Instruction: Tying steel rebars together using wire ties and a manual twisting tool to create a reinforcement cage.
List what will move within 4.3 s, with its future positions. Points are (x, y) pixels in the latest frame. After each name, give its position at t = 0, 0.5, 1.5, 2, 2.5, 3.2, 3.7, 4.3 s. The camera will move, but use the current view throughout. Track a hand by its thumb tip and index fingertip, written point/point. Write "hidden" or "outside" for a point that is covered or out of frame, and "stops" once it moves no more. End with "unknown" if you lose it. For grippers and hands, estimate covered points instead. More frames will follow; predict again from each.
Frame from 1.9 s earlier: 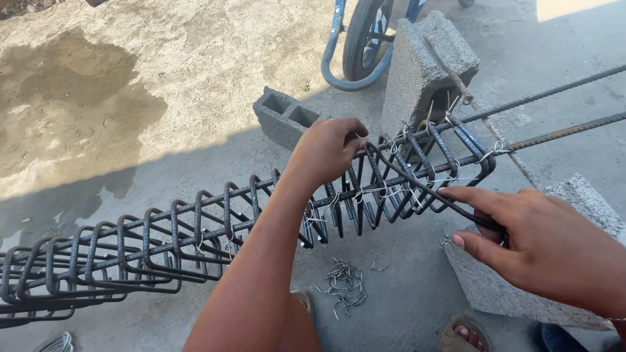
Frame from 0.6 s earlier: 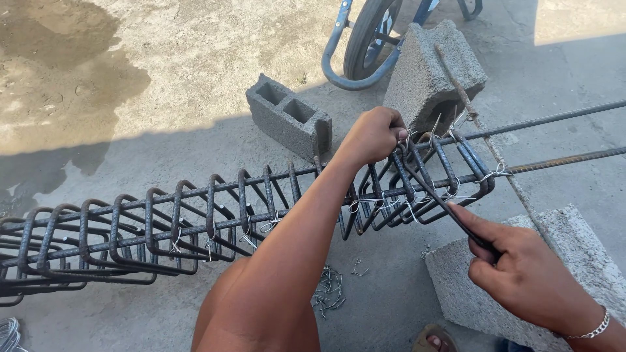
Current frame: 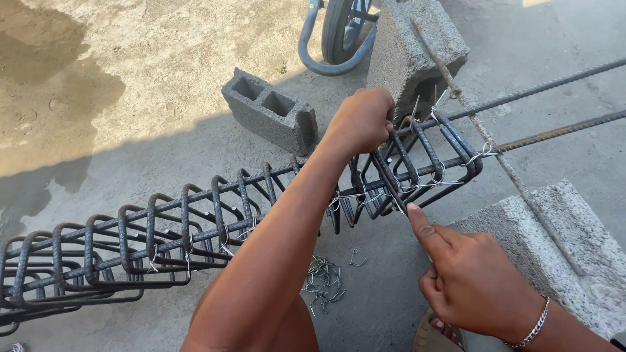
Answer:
steel twisting hook with loop handle: (409, 207) (407, 196) (361, 274) (480, 200) outside (491, 192) (478, 205) (511, 182)
twisted silver wire tie: (399, 125) (385, 133) (363, 144) stops
left hand: (385, 129)/(387, 128) (375, 108)/(372, 99) (402, 323)/(389, 327) (327, 238)/(322, 232) (307, 221)/(298, 211) (309, 230)/(305, 219) (305, 234)/(303, 227) (301, 233)/(301, 221)
right hand: (431, 270)/(413, 203) (431, 242)/(419, 193) (388, 328)/(377, 264) (507, 253)/(504, 219) (580, 291)/(581, 266) (513, 246)/(521, 200) (510, 262)/(498, 227) (534, 258)/(535, 215)

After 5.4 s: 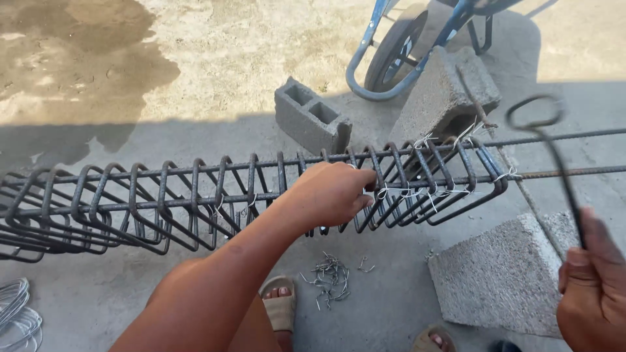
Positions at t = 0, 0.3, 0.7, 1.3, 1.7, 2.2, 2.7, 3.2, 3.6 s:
steel twisting hook with loop handle: (567, 188) (514, 206) (464, 215) (471, 224) (470, 192) (453, 180) (441, 185) (456, 181) (433, 189)
left hand: (367, 200)/(365, 192) (366, 191)/(362, 182) (355, 198)/(361, 148) (346, 204)/(347, 147) (345, 201)/(347, 146) (345, 202)/(348, 150) (346, 204)/(348, 150) (346, 203)/(349, 149) (346, 199)/(352, 148)
right hand: (576, 249)/(576, 212) (539, 260)/(535, 224) (495, 262)/(483, 223) (521, 275)/(496, 231) (499, 236)/(488, 203) (485, 227)/(458, 187) (481, 227)/(464, 194) (492, 229)/(475, 189) (468, 231)/(443, 192)

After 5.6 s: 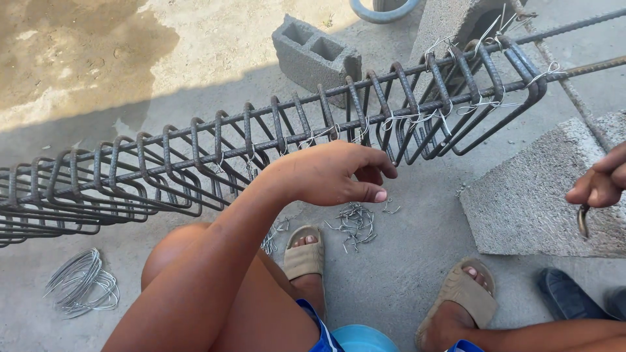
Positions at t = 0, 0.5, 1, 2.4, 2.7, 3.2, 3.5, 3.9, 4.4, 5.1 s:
steel twisting hook with loop handle: (599, 181) (567, 31) hidden (529, 120) (529, 122) (538, 122) outside (554, 110) (580, 73) outside
looped silver wire tie: hidden hidden hidden (352, 234) (353, 235) (358, 243) (372, 229) (421, 184) (474, 145) (504, 144)
left hand: (383, 199)/(388, 180) (341, 237)/(336, 229) (338, 247)/(344, 236) (351, 221)/(358, 217) (348, 227)/(354, 221) (339, 256)/(346, 256) (384, 229)/(381, 234) (421, 147)/(423, 156) (451, 101)/(469, 113) (448, 119)/(470, 135)
right hand: (621, 168)/(599, 164) (573, 181)/(563, 183) unknown

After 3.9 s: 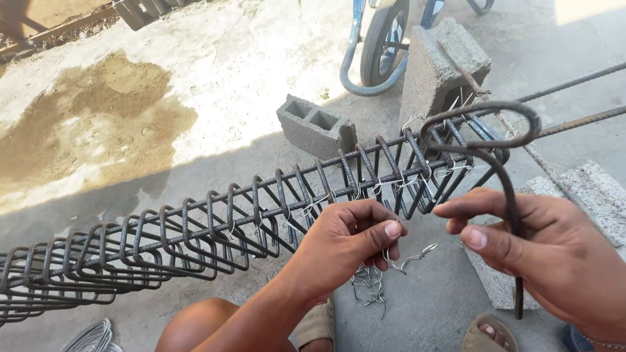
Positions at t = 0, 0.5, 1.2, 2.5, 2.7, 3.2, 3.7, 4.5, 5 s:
steel twisting hook with loop handle: (509, 194) (516, 171) (564, 136) (480, 185) (460, 200) (476, 191) (456, 203) (448, 210) (449, 209)
looped silver wire tie: (403, 262) (440, 230) (473, 222) (427, 225) (424, 230) (459, 223) (452, 220) (446, 220) (443, 218)
left hand: (399, 229)/(403, 235) (413, 198)/(431, 205) (414, 212)/(438, 221) (438, 241)/(453, 259) (439, 252)/(450, 272) (423, 231)/(441, 247) (429, 236)/(440, 253) (416, 225)/(425, 251) (415, 231)/(429, 250)
right hand: (473, 236)/(447, 217) (486, 203)/(467, 212) (513, 169)/(497, 176) (446, 219)/(431, 183) (429, 236)/(414, 204) (444, 235)/(447, 229) (438, 233)/(421, 213) (419, 230)/(425, 225) (426, 228)/(425, 219)

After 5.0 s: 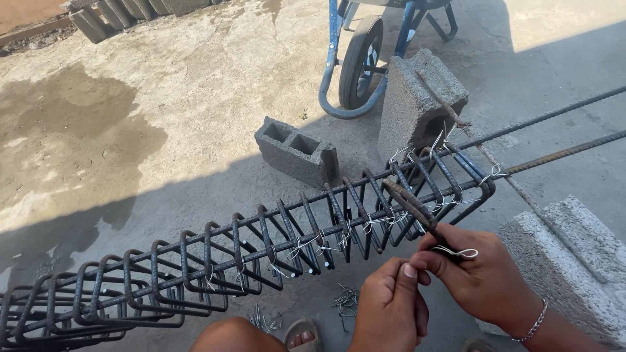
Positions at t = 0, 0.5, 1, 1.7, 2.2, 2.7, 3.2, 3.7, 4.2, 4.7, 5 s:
steel twisting hook with loop handle: (442, 241) (433, 234) (425, 249) (423, 236) (429, 231) (509, 198) (533, 161) (514, 162) (453, 178) (425, 183) (422, 180)
looped silver wire tie: (436, 249) (434, 242) (416, 255) (437, 247) (417, 234) (359, 179) (367, 167) (369, 173) (371, 161) hidden hidden
left hand: (408, 263)/(424, 282) (402, 264)/(423, 266) (399, 270)/(414, 254) (451, 322)/(462, 289) (416, 263)/(418, 256) (355, 183)/(357, 175) (365, 171)/(364, 169) (367, 175)/(363, 174) (370, 183)/(366, 183) (372, 183)/(370, 187) (376, 177)/(374, 182)
right hand: (420, 262)/(418, 251) (425, 248)/(424, 237) (413, 247)/(414, 239) (415, 240)/(427, 273) (421, 230)/(407, 248) (498, 175)/(483, 164) (568, 138)/(540, 130) (617, 129)/(558, 128) (495, 183)/(477, 161) (442, 207)/(425, 186) (453, 227)/(432, 193)

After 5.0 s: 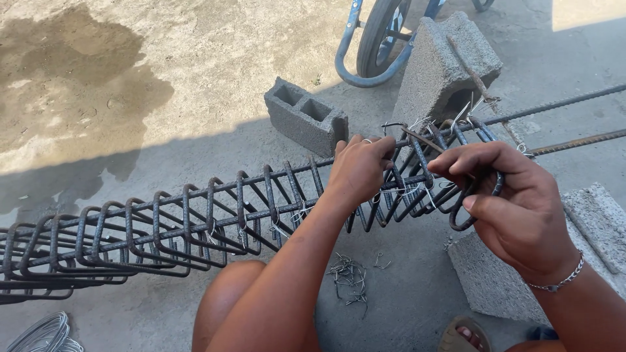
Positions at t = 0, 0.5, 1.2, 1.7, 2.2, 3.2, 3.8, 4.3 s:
steel twisting hook with loop handle: (449, 159) (454, 167) (443, 172) (435, 175) (455, 183) (410, 217) (412, 208) (436, 184)
left hand: (393, 156)/(390, 161) (392, 143)/(390, 146) (392, 142)/(393, 144) (401, 147)/(402, 150) (391, 131)/(391, 134) (390, 131)/(398, 132) (383, 122)/(387, 112) (372, 147)/(382, 133)
right hand: (475, 212)/(459, 173) (478, 177)/(458, 159) (449, 193)/(422, 165) (441, 176)/(413, 156) (460, 201)/(435, 165) (401, 246)/(405, 201) (410, 236)/(416, 192) (432, 212)/(426, 184)

